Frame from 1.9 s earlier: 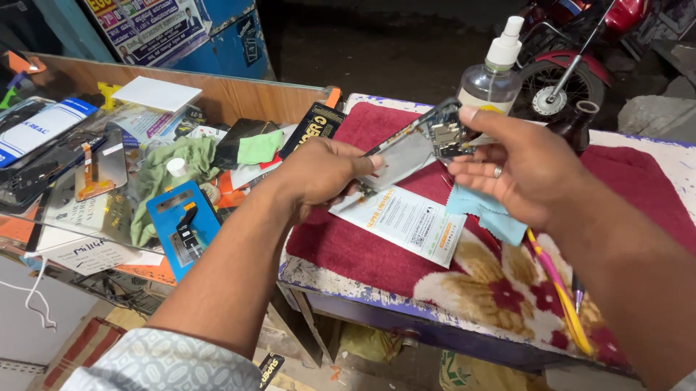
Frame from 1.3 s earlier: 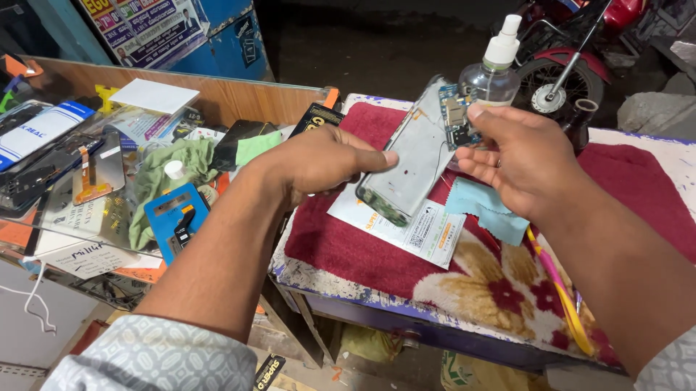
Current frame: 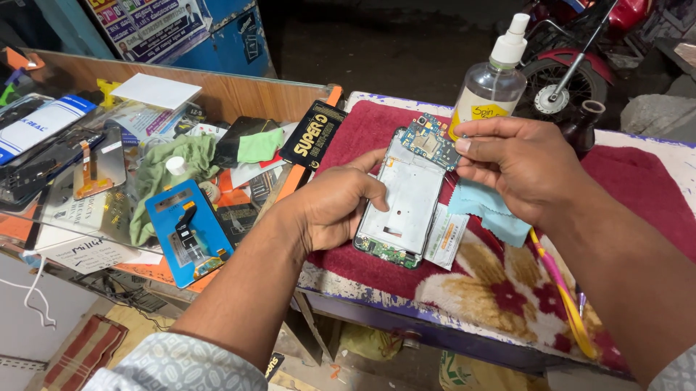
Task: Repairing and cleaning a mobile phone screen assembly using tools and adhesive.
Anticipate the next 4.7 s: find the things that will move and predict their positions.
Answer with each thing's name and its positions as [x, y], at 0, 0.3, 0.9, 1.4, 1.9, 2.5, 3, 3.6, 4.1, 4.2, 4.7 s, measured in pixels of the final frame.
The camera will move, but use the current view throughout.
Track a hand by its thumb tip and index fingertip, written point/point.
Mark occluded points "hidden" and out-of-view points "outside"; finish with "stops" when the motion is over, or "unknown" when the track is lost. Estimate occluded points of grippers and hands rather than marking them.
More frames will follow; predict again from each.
silver phone frame: [408, 197] [406, 195] [407, 189] [410, 189] [407, 187] [410, 182] [412, 183] [409, 184] [408, 183] [408, 182] [405, 188]
small blue circuit board: [432, 142] [434, 136] [424, 134] [428, 129] [430, 127] [430, 123] [426, 127] [425, 130] [426, 130] [426, 130] [419, 136]
left hand: [384, 206]/[404, 156] [387, 206]/[404, 156] [420, 230]/[407, 154] [430, 220]/[398, 149] [429, 217]/[398, 150] [433, 196]/[398, 150] [434, 188]/[399, 152] [432, 185]/[397, 153] [433, 183]/[396, 153] [434, 182]/[395, 156] [433, 177]/[401, 168]
right hand: [467, 143]/[457, 134] [468, 139]/[458, 130] [460, 137]/[452, 124] [461, 131]/[455, 121] [468, 131]/[459, 119] [466, 128]/[459, 115] [460, 130]/[454, 117] [460, 131]/[453, 119] [461, 132]/[455, 118] [460, 131]/[453, 118] [450, 134]/[444, 119]

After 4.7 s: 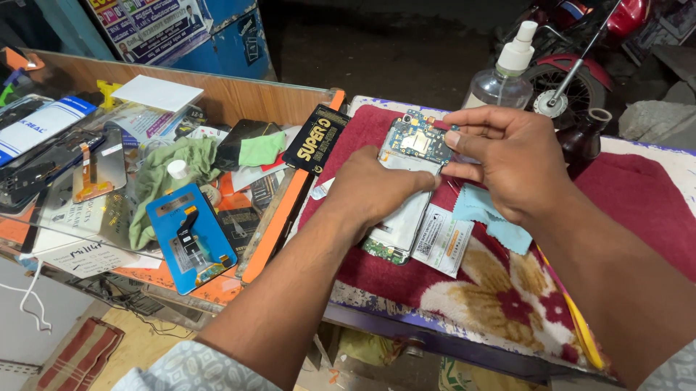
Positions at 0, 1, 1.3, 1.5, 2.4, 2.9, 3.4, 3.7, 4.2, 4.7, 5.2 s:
silver phone frame: [405, 190] [406, 186] [406, 186] [406, 186] [403, 201] [418, 234] [433, 244] [420, 240] [423, 232] [432, 215] [476, 196]
small blue circuit board: [420, 139] [412, 134] [413, 135] [412, 135] [416, 149] [410, 177] [422, 189] [419, 187] [411, 177] hidden hidden
left hand: [433, 179]/[401, 171] [431, 171]/[387, 163] [432, 170]/[383, 158] [433, 170]/[382, 157] [385, 135]/[404, 150] [385, 155]/[400, 170] [398, 163]/[411, 182] [396, 160]/[411, 174] [390, 151]/[404, 162] [375, 134]/[392, 156] [397, 129]/[410, 139]
right hand: [451, 137]/[445, 122] [443, 133]/[443, 117] [442, 137]/[442, 120] [440, 138]/[440, 120] [447, 148]/[438, 137] [438, 167]/[422, 160] [418, 168]/[422, 171] [422, 166]/[417, 171] [420, 169]/[419, 156] [405, 196]/[409, 158] [495, 144]/[422, 134]

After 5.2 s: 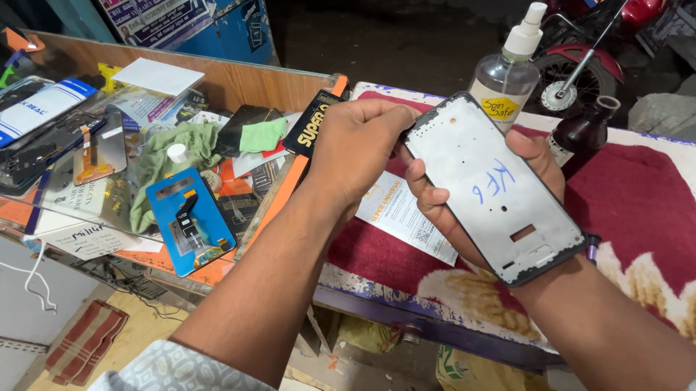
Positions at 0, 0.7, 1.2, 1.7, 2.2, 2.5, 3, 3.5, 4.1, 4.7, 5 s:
silver phone frame: [492, 189] [546, 179] [682, 133] [571, 139] [568, 150] [589, 147] [448, 254] [355, 281] [352, 280] [367, 266] [433, 224]
small blue circuit board: hidden hidden hidden hidden hidden hidden hidden [325, 249] [320, 247] [338, 233] [335, 235]
clear spray bottle with yellow label: [503, 85] [503, 85] [526, 66] [446, 162] [437, 175] [437, 116] [424, 96] stops
left hand: [409, 117]/[423, 127] [421, 94]/[425, 72] [541, 67]/outside [509, 126]/[503, 32] [503, 141]/[492, 63] [469, 101]/outside [347, 119]/[335, 108] [302, 212]/[306, 223] [307, 214]/[308, 206] [301, 218]/[302, 203] [310, 180]/[308, 180]
right hand: [515, 134]/[435, 123] [584, 125]/[480, 120] outside/[632, 42] [600, 81]/[526, 72] [581, 90]/[512, 90] [614, 88]/[547, 84] [421, 229]/[400, 193] [333, 294]/[326, 235] [329, 287]/[324, 230] [338, 269]/[336, 216] [430, 170]/[368, 155]

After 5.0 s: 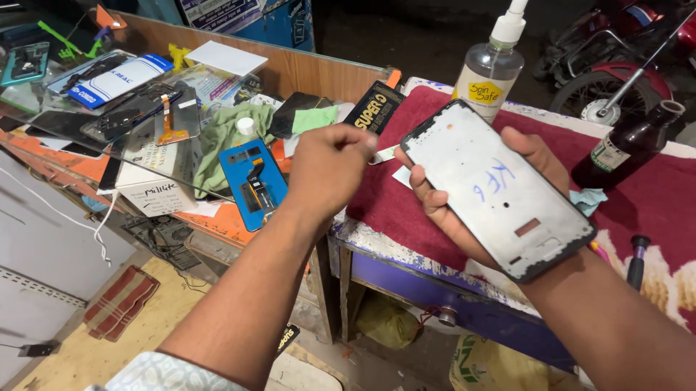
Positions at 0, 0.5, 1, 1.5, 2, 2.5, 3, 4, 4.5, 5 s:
silver phone frame: [496, 190] [507, 177] [407, 238] [439, 219] [512, 194] [500, 199] [491, 194] [472, 198] [502, 216] [502, 216]
small blue circuit board: [392, 202] [386, 206] [381, 209] [415, 192] hidden hidden hidden hidden hidden hidden
left hand: [371, 151]/[368, 153] [412, 110]/[426, 114] [354, 189]/[355, 191] [356, 189]/[354, 174] [436, 142]/[442, 152] [435, 150]/[434, 162] [428, 156]/[428, 161] [400, 179]/[397, 166] [414, 127]/[440, 133] [449, 97]/[413, 101]
right hand: [504, 137]/[437, 126] [536, 120]/[447, 105] [384, 250]/[379, 199] [416, 215]/[410, 180] [523, 149]/[454, 142] [518, 168]/[475, 168] [495, 180]/[475, 172] [458, 198]/[463, 170] [422, 123]/[399, 117] [449, 96]/[409, 107]

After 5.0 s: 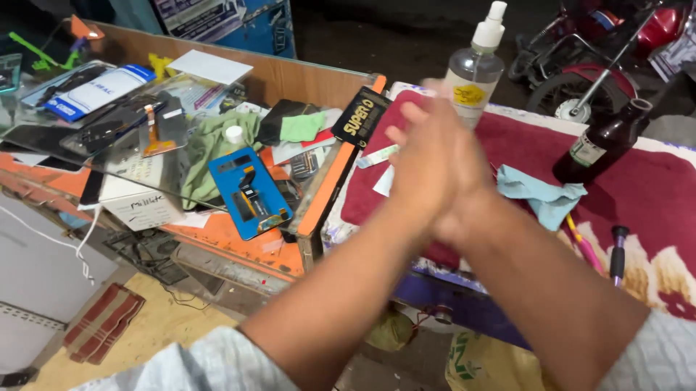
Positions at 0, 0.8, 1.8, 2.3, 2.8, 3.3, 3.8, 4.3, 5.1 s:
purple-front drawer: [449, 301] [449, 301] [449, 301] [449, 301] [449, 301] [391, 331] outside outside outside
left hand: [438, 100]/[403, 105] [431, 134]/[416, 122] outside/[551, 166] [505, 276]/[496, 257] [400, 305]/[404, 333] [390, 345]/[375, 342] outside [407, 372]/[426, 378] [389, 335]/[387, 296]
right hand: [440, 99]/[401, 111] [409, 172]/[387, 164] [508, 239]/[449, 233] [411, 339]/[399, 312] [423, 324]/[418, 323] [429, 343]/[415, 339] [431, 349]/[419, 343] [420, 347]/[408, 326] [426, 343]/[446, 325]

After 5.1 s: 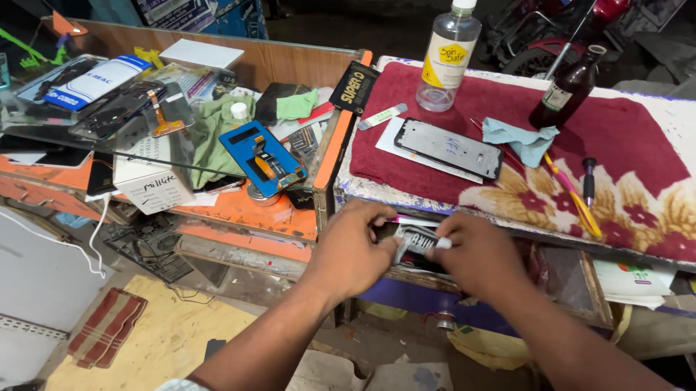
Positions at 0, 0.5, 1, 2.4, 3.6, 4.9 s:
black and white glue tube: [420, 243] [444, 180] [489, 171] [462, 185] [478, 175] [430, 166]
left hand: [393, 245]/[388, 218] [411, 263]/[400, 150] [448, 176]/[451, 116] [418, 119]/[419, 115] [441, 138]/[435, 140] [408, 127]/[411, 135]
right hand: [425, 258]/[440, 244] [480, 179]/[474, 179] [529, 142]/[501, 148] [447, 151]/[435, 162] [462, 144]/[444, 149] [500, 126]/[494, 129]

